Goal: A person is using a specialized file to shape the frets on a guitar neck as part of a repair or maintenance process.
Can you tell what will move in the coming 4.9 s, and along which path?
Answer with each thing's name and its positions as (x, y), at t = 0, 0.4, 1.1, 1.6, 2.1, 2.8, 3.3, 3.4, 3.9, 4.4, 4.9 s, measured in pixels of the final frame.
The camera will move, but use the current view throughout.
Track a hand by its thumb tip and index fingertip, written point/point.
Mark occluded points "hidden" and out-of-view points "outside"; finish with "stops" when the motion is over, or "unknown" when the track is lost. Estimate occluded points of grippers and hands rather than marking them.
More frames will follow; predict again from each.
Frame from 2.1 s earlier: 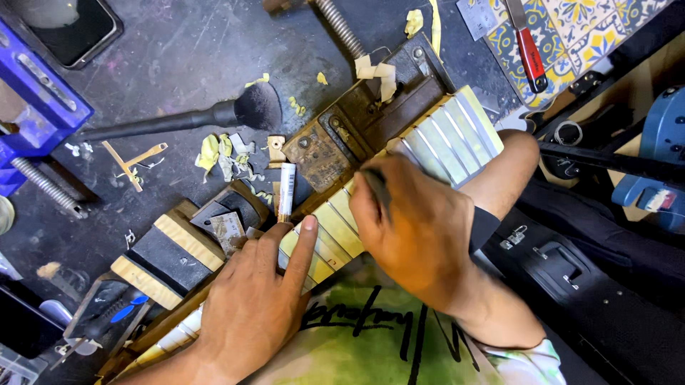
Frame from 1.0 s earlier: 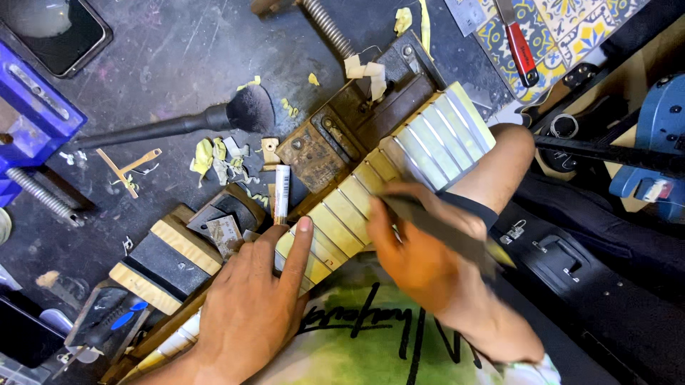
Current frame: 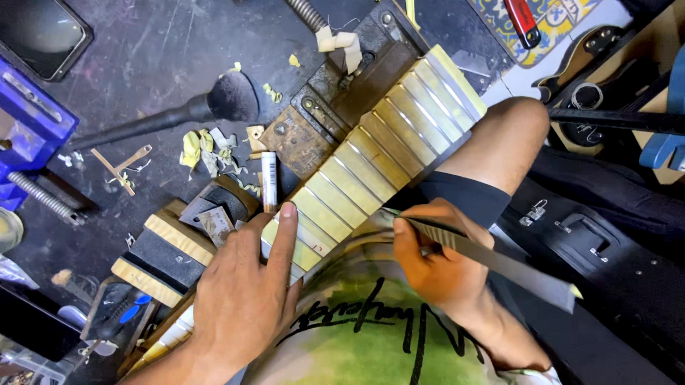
long dark metal fret file: (484, 257) (492, 234) (485, 257) (465, 245) (473, 261) (487, 249) (438, 235) (466, 259) (472, 274) (325, 189) (399, 251)
left hand: (296, 284)/(288, 208) (294, 283)/(288, 209) (293, 286)/(288, 211) (295, 286)/(288, 211) (296, 287)/(290, 211) (297, 284)/(289, 211) (299, 286)/(289, 211) (298, 284)/(291, 211) (298, 282)/(292, 211) (296, 278)/(291, 210) (277, 259)/(292, 212)
right hand: (399, 223)/(405, 220) (397, 202)/(400, 204) (399, 216)/(409, 216) (383, 208)/(389, 203) (388, 218)/(393, 214) (393, 208)/(399, 205) (370, 190)/(380, 189) (383, 205)/(393, 203) (382, 216)/(390, 212) (343, 156)/(348, 174) (357, 190)/(361, 187)

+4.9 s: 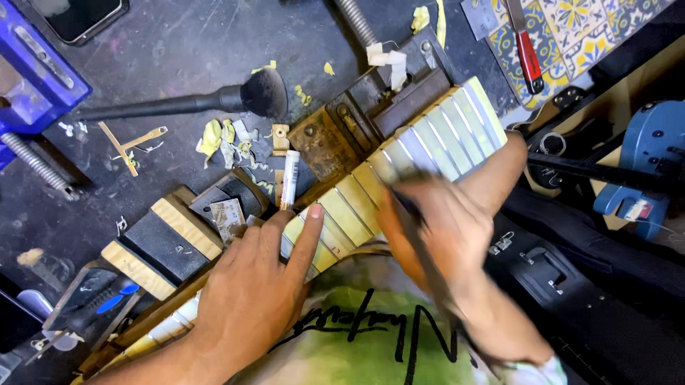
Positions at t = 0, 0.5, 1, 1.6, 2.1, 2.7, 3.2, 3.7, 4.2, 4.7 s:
long dark metal fret file: (423, 257) (469, 275) (455, 234) (353, 254) (380, 291) (388, 293) (409, 291) (399, 279) (421, 280) (357, 219)
right hand: (387, 195)/(392, 193) (403, 212)/(416, 218) (390, 193)/(405, 210) (395, 186)/(387, 193) (387, 219)/(402, 222) (395, 220)/(409, 226) (399, 218)/(402, 222) (382, 206)/(392, 212) (395, 208)/(404, 216) (355, 165)/(372, 167)

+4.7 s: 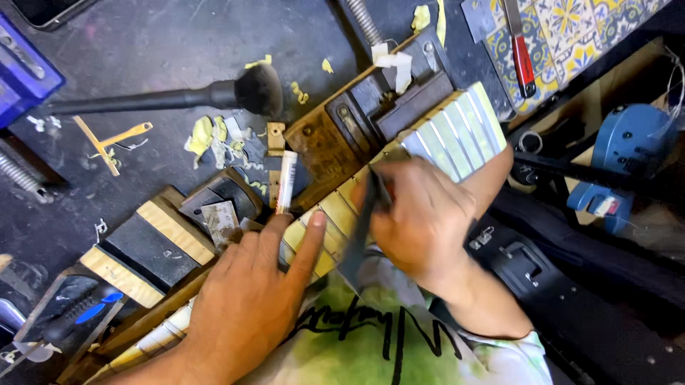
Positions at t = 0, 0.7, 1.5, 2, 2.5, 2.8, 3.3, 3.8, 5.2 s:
long dark metal fret file: (361, 230) (416, 289) (450, 244) (368, 179) (531, 299) (461, 297) (400, 304) (400, 306) (617, 284)
left hand: (281, 263)/(319, 218) (281, 265)/(321, 221) (282, 268)/(318, 219) (278, 263)/(319, 217) (297, 287)/(316, 216) (293, 290)/(310, 218) (294, 290)/(312, 219) (299, 291)/(313, 220) (408, 264)/(413, 222)
right hand: (360, 175)/(377, 177) (399, 213)/(405, 216) (400, 193)/(404, 200) (397, 179)/(394, 191) (453, 229)/(455, 230) (418, 226)/(424, 228) (391, 231)/(409, 219) (393, 234)/(408, 229) (529, 268)/(518, 257)

